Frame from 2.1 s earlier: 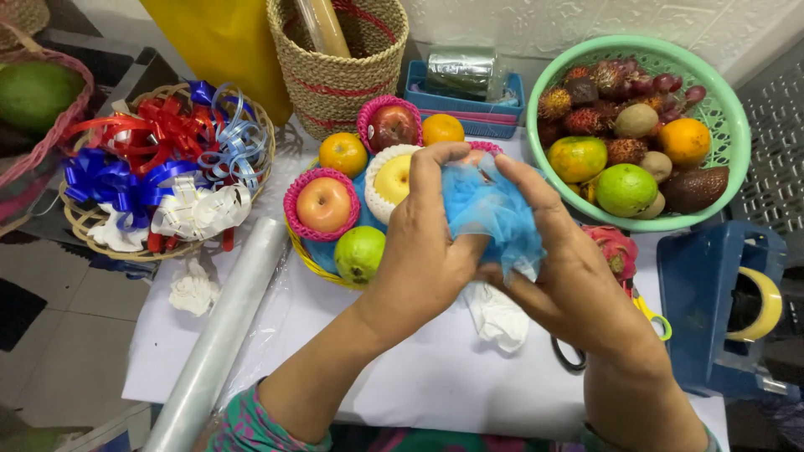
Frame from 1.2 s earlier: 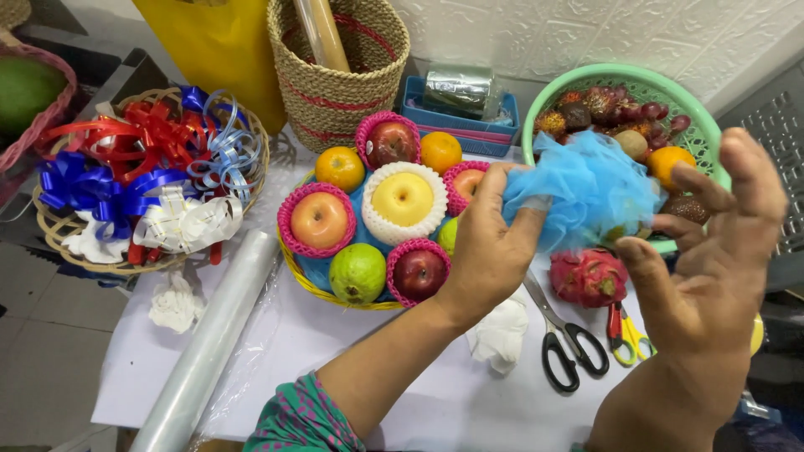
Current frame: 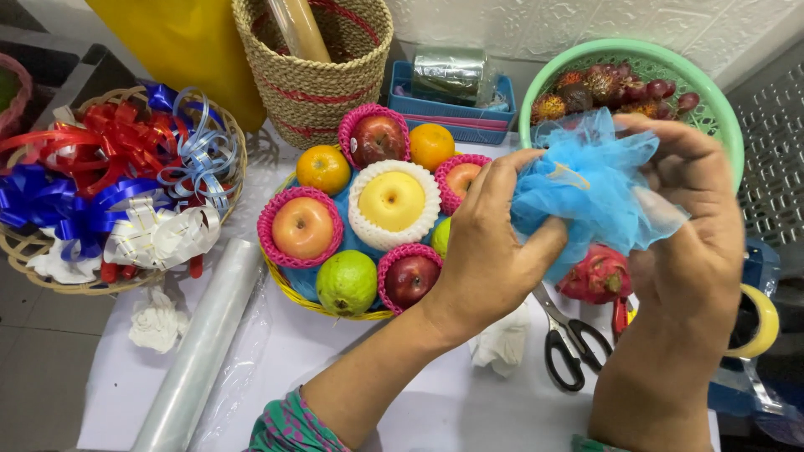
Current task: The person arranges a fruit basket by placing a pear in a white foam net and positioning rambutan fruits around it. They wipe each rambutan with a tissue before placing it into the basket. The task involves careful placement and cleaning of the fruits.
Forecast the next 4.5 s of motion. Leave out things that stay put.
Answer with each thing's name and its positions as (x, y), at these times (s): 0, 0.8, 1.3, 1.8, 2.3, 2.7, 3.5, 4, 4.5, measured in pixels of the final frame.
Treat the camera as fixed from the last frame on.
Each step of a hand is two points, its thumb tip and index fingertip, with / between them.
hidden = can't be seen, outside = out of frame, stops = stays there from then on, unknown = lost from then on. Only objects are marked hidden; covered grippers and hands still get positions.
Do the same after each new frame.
blue tulle netting: (588, 191) (589, 216) (605, 195) (587, 215) (631, 183) (607, 201) (557, 182) (579, 155) (571, 157)
left hand: (556, 220)/(543, 155) (560, 230)/(550, 176) (577, 219)/(550, 146) (570, 247)/(556, 208) (583, 212)/(574, 147) (608, 248)/(576, 139) (559, 217)/(537, 149) (438, 216)/(402, 139) (422, 225)/(389, 167)

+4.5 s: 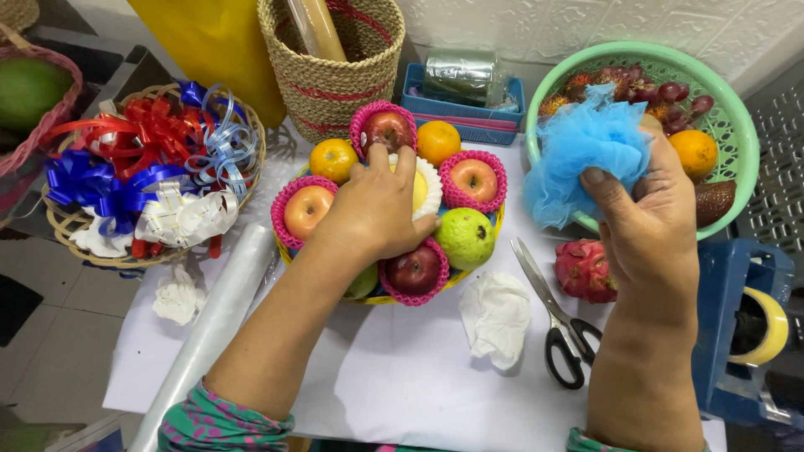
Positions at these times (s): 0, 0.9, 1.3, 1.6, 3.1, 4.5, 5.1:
blue tulle netting: (583, 157) (549, 149) (521, 150) (519, 140) (448, 189) (466, 154) (414, 174)
yellow pear in white foam net: (415, 188) (413, 187) (412, 183) (406, 178) (393, 178) (386, 149) (320, 136)
left hand: (436, 224)/(406, 166) (427, 226)/(405, 165) (430, 217)/(398, 164) (425, 206)/(392, 155) (406, 192)/(389, 145) (400, 200)/(385, 109) (338, 196)/(319, 92)
right hand: (592, 169)/(600, 133) (555, 157)/(560, 126) (530, 154)/(542, 132) (528, 144)/(539, 123) (446, 185)/(444, 164) (481, 145)/(475, 125) (436, 167)/(427, 158)

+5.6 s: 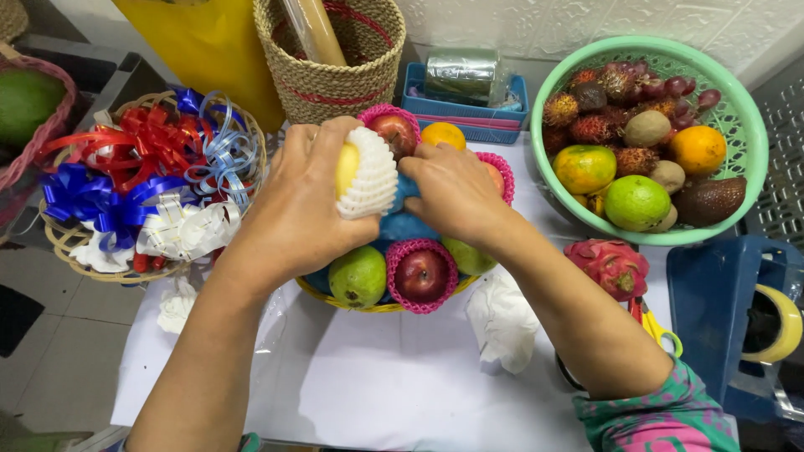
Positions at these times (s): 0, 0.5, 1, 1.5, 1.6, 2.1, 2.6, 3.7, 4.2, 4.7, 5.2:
blue tulle netting: (404, 198) (408, 202) (427, 210) (440, 205) hidden hidden hidden hidden hidden hidden hidden
yellow pear in white foam net: (362, 172) (373, 172) (390, 178) (407, 182) (410, 183) (423, 189) (412, 196) (403, 201) stops
left hand: (368, 223)/(360, 127) (378, 222)/(371, 127) (395, 231)/(392, 136) (413, 233)/(409, 145) (411, 236)/(411, 147) (422, 241)/(411, 140) (428, 214)/(401, 142) (376, 186)/(378, 166) (384, 198)/(401, 161) (403, 235)/(390, 162) (404, 212)/(388, 153)
right hand: (414, 202)/(421, 189) (415, 196)/(419, 181) (426, 201)/(435, 197) (431, 225)/(423, 196) (443, 200)/(426, 184) (435, 192)/(430, 154) (429, 191)/(422, 163) (418, 234)/(417, 158) (449, 228)/(437, 162) (427, 240)/(426, 166) (445, 234)/(444, 166)

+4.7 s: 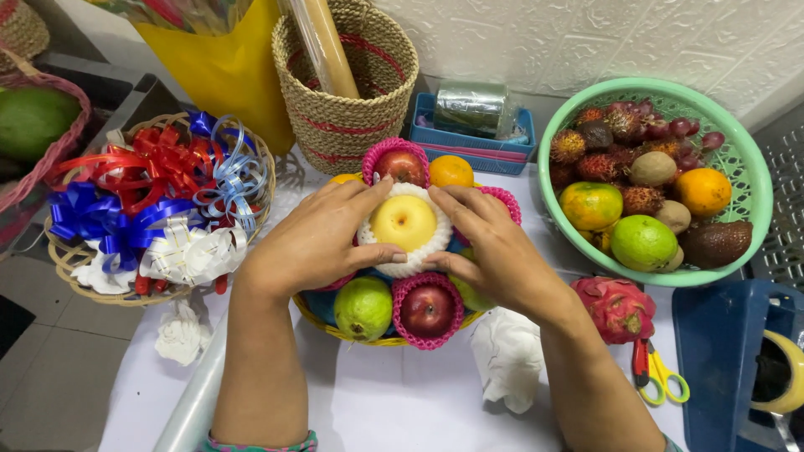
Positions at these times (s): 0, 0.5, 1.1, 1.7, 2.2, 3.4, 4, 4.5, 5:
yellow pear in white foam net: (404, 226) (404, 226) (412, 225) (415, 227) (419, 232) (414, 230) (428, 220) stops
left hand: (405, 255)/(394, 184) (406, 233)/(393, 175) (420, 239)/(404, 181) (408, 198)/(419, 163) (417, 205)/(412, 173) (388, 240)/(395, 187) (374, 191)/(376, 138) (362, 182)/(362, 127) (354, 184)/(352, 125)
right hand: (427, 261)/(429, 190) (445, 256)/(446, 190) (431, 267)/(432, 190) (433, 263)/(441, 177) (414, 260)/(414, 200) (446, 248)/(443, 203) (647, 190)/(653, 142) (641, 161)/(648, 141) (625, 126)/(640, 112)

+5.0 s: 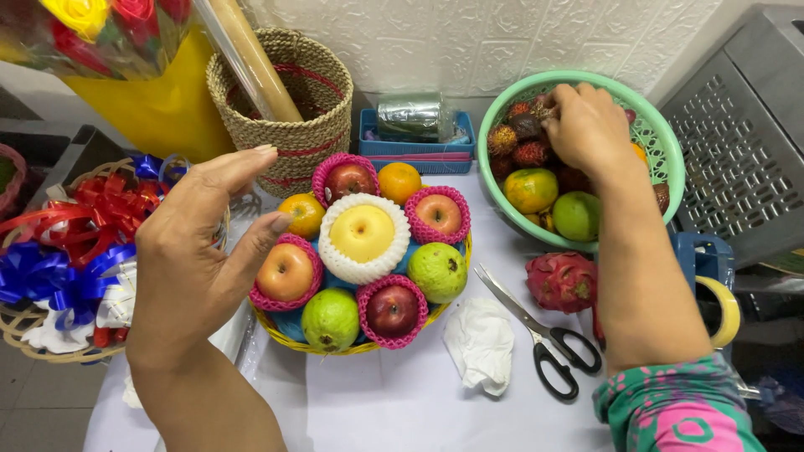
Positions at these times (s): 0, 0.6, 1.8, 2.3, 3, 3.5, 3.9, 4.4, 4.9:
red rambutan: (531, 153) (531, 153) (531, 153) (527, 149) (533, 133) (510, 174) (477, 210) (446, 234) (426, 219)
dark purple round fruit: (526, 126) (526, 125) (610, 125) hidden hidden (605, 127) stops
left hand: (282, 212)/(271, 156) (269, 219)/(254, 161) (287, 222)/(278, 165) (290, 220)/(280, 164) (309, 224)/(304, 169) (360, 237)/(361, 179) (417, 261)/(420, 202) (457, 262)/(448, 193) (447, 249)/(433, 197)
right hand: (547, 120)/(558, 105) (541, 133)/(516, 115) (602, 115)/(607, 102) (541, 146)/(537, 136) (554, 137)/(546, 123) (534, 194)/(518, 139) (499, 226)/(476, 183) (475, 235)/(449, 215) (507, 234)/(484, 206)

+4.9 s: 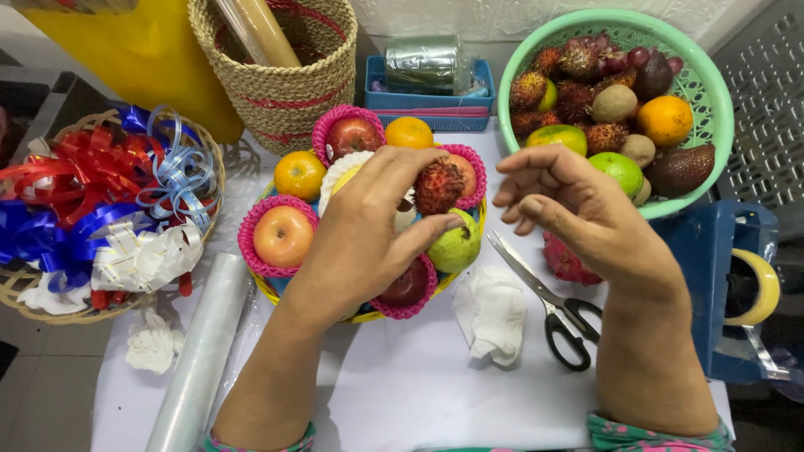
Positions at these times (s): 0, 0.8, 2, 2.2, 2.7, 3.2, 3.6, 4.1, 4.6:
red rambutan: (438, 186) (471, 205) (477, 187) (455, 171) (471, 185) (462, 181) (461, 182) (462, 175) (476, 188)
crumpled white tissue: (489, 314) (550, 233) (522, 153) (530, 156) (533, 144) (528, 152) (514, 174) (519, 165) (518, 159)
left hand: (459, 218)/(445, 158) (476, 243)/(480, 180) (496, 232)/(468, 162) (476, 206)/(437, 151) (479, 222)/(467, 141) (474, 217)/(460, 140) (461, 220)/(452, 137) (455, 190)/(440, 164) (473, 215)/(453, 161)
right hand: (527, 202)/(502, 169) (546, 250)/(546, 206) (521, 176)/(516, 139) (514, 194)/(524, 156) (542, 158)/(528, 115) (526, 153)/(529, 121) (482, 190)/(481, 148) (520, 168)/(510, 138) (509, 159)/(502, 142)

